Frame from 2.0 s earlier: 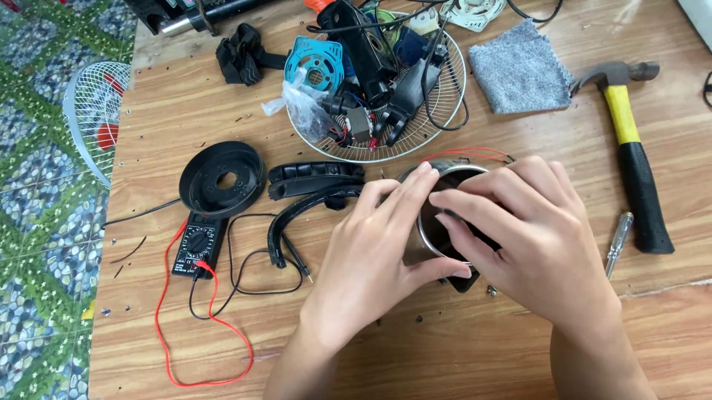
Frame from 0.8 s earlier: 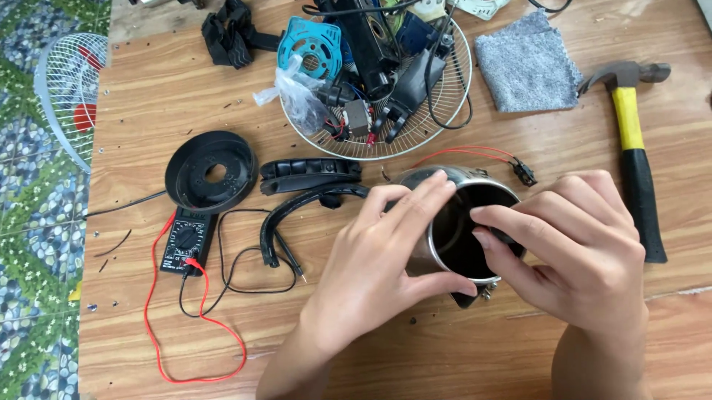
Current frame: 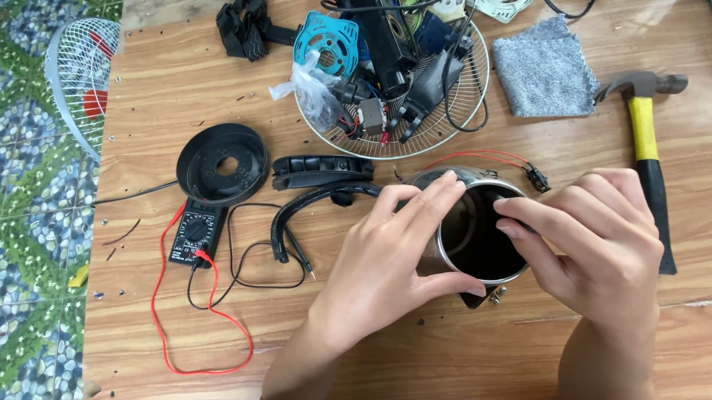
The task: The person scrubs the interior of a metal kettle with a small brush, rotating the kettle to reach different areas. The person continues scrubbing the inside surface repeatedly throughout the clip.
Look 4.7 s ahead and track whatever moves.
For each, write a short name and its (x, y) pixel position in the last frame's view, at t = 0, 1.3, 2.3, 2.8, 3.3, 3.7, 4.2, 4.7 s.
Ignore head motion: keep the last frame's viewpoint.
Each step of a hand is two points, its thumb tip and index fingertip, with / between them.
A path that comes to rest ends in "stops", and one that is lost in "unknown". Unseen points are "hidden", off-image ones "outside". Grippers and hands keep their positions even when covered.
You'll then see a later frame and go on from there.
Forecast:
stainless steel kettle body: (469, 224) (456, 228) (461, 230) (458, 228) (457, 228) (454, 230) (455, 232) (459, 227)
small black-handled brush: (518, 226) (481, 212) (514, 217) (512, 216) (503, 216) (496, 217) (507, 218) (512, 216)
left hand: (483, 293)/(458, 184) (467, 292)/(443, 187) (469, 298)/(449, 194) (466, 299)/(446, 194) (467, 296)/(444, 192) (465, 299)/(445, 191) (469, 301)/(448, 194) (471, 295)/(446, 189)
right hand: (503, 212)/(504, 205) (476, 216)/(477, 207) (516, 235)/(514, 217) (518, 234)/(514, 222) unknown

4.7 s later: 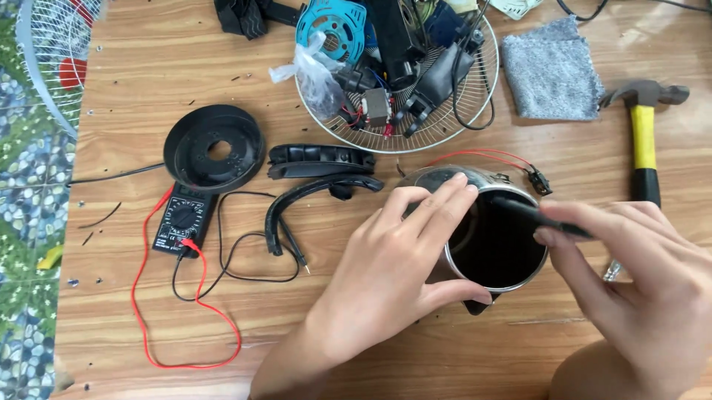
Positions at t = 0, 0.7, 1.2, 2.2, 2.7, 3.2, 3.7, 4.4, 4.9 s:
stainless steel kettle body: (482, 228) (477, 230) (474, 232) (486, 234) (480, 230) (480, 224) (462, 229) (472, 222) (472, 222)
small black-handled brush: (536, 219) (523, 215) (506, 214) (528, 233) (546, 224) (548, 234) (534, 207) (524, 219) (531, 217)
right hand: (544, 222)/(553, 203) (520, 231)/(512, 218) (518, 229)/(509, 209) (548, 220)/(551, 207) (538, 224)/(545, 208) (532, 243)/(550, 223) (539, 214)/(536, 194) (528, 249)/(519, 240) (542, 240)/(535, 231)

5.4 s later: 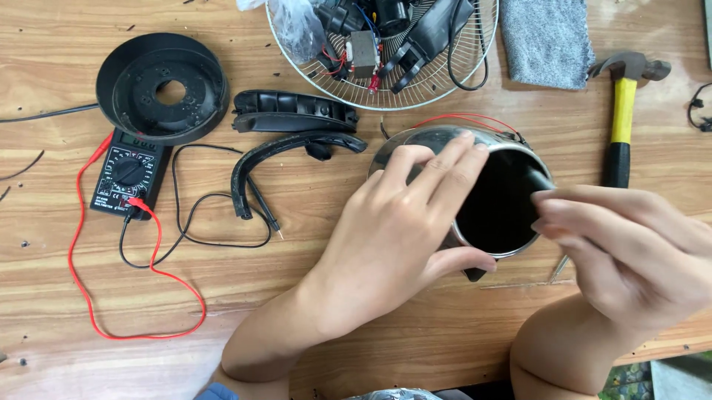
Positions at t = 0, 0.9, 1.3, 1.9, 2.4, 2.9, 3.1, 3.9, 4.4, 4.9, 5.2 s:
stainless steel kettle body: (472, 191) (477, 188) (475, 187) (478, 192) (476, 192) (488, 194) (489, 195) (487, 192) (482, 176) (487, 190) (493, 192)
small black-handled brush: (541, 186) (546, 205) (548, 206) (550, 211) (548, 210) (557, 206) (559, 210) (574, 195) (554, 165) (535, 181) (535, 200)
left hand: (488, 268)/(481, 147) (456, 275)/(479, 162) (457, 280)/(480, 165) (461, 286)/(487, 182) (460, 288)/(487, 185) (462, 278)/(490, 188) (459, 282)/(493, 190) (467, 275)/(484, 172) (478, 242)/(459, 127) (488, 252)/(465, 137) (489, 254)/(468, 138)
right hand: (552, 222)/(558, 205) (576, 262)/(524, 242) (575, 261)/(515, 238) (574, 288)/(513, 243) (579, 291)/(517, 241) (591, 271)/(522, 233) (563, 268)/(525, 229) (607, 232)/(537, 217) (559, 201)/(544, 192) (562, 164)/(555, 160) (580, 177)/(547, 176)

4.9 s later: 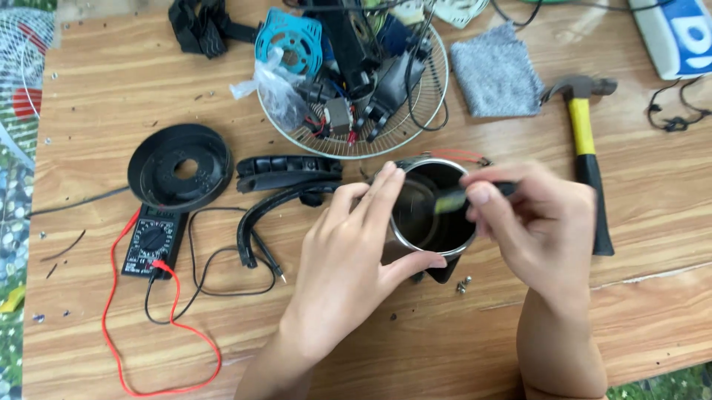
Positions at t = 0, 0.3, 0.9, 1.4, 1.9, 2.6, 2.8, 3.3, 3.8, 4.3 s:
stainless steel kettle body: (426, 211) (430, 212) (439, 211) (445, 220) (442, 220) stops
small black-handled brush: (462, 198) (460, 213) (484, 210) (450, 245) (453, 244) (455, 253) (490, 226) (480, 225) (478, 219) (485, 228)
left hand: (440, 264)/(398, 171) (440, 266)/(400, 172) (438, 284)/(424, 185) (437, 297)/(435, 214) (431, 293)/(433, 215) (430, 306)/(435, 218) (432, 308)/(434, 217) (435, 301)/(435, 216) (431, 304)/(436, 214) (430, 307)/(438, 220)
right hand: (477, 181)/(474, 179) (485, 189)/(467, 192) (475, 235)/(480, 219) (466, 276)/(454, 252) (450, 280)/(451, 255) (467, 276)/(464, 252) (484, 246)/(482, 235) (466, 256)/(467, 239) (460, 245)/(463, 229) (477, 271)/(473, 239)

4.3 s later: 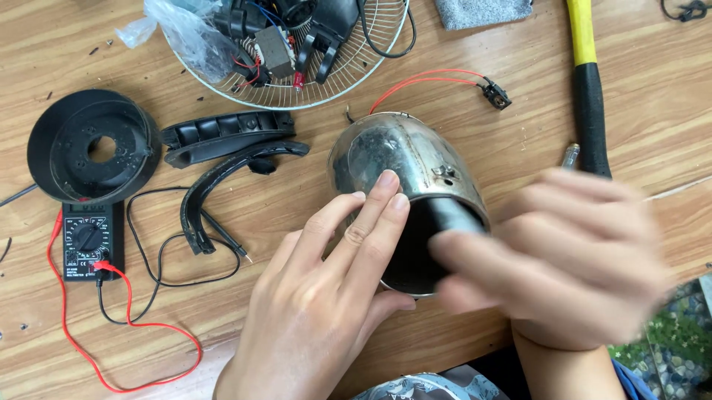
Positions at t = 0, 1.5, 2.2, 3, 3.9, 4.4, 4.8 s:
small black-handled brush: (456, 222) (447, 207) (413, 231) (464, 246) (421, 238) (406, 250) (434, 206)
left hand: (403, 296)/(398, 200) (400, 293)/(395, 199) (408, 290)/(392, 198) (403, 296)/(391, 196) (398, 288)/(386, 189) stops
right hand: (444, 294)/(442, 234) (439, 247)/(450, 209) (414, 272)/(411, 229) (489, 275)/(477, 238) (491, 283)/(436, 266) (472, 297)/(419, 265) (435, 230)/(438, 205)

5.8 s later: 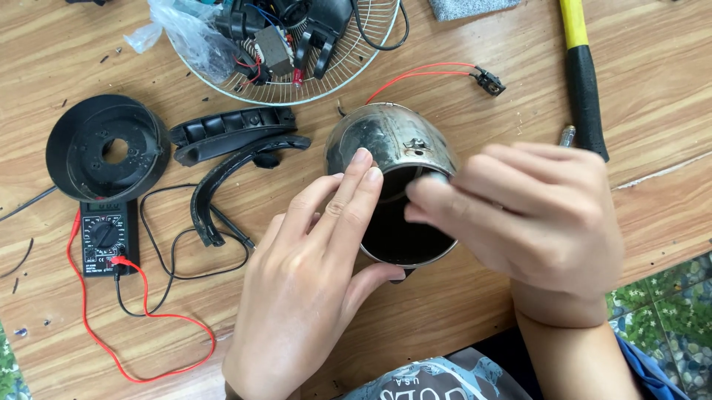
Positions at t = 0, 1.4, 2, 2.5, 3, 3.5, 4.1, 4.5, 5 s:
small black-handled brush: (428, 184) (382, 233) (379, 235) (391, 201) (388, 194) (388, 212) (431, 256) (448, 273) (424, 286)
left hand: (398, 273)/(374, 171) (382, 262)/(369, 164) (397, 263)/(362, 163) (399, 266)/(364, 165) (399, 265)/(363, 165) (405, 256)/(364, 158) (400, 261)/(364, 160) (410, 260)/(364, 160) (401, 257)/(367, 160)
right hand: (401, 213)/(421, 199) (393, 261)/(390, 229) (394, 266)/(380, 228) (404, 224)/(395, 200) (400, 219)/(392, 197) (405, 230)/(400, 208) (490, 315)/(481, 268) (454, 344)/(440, 280) (406, 316)/(403, 275)

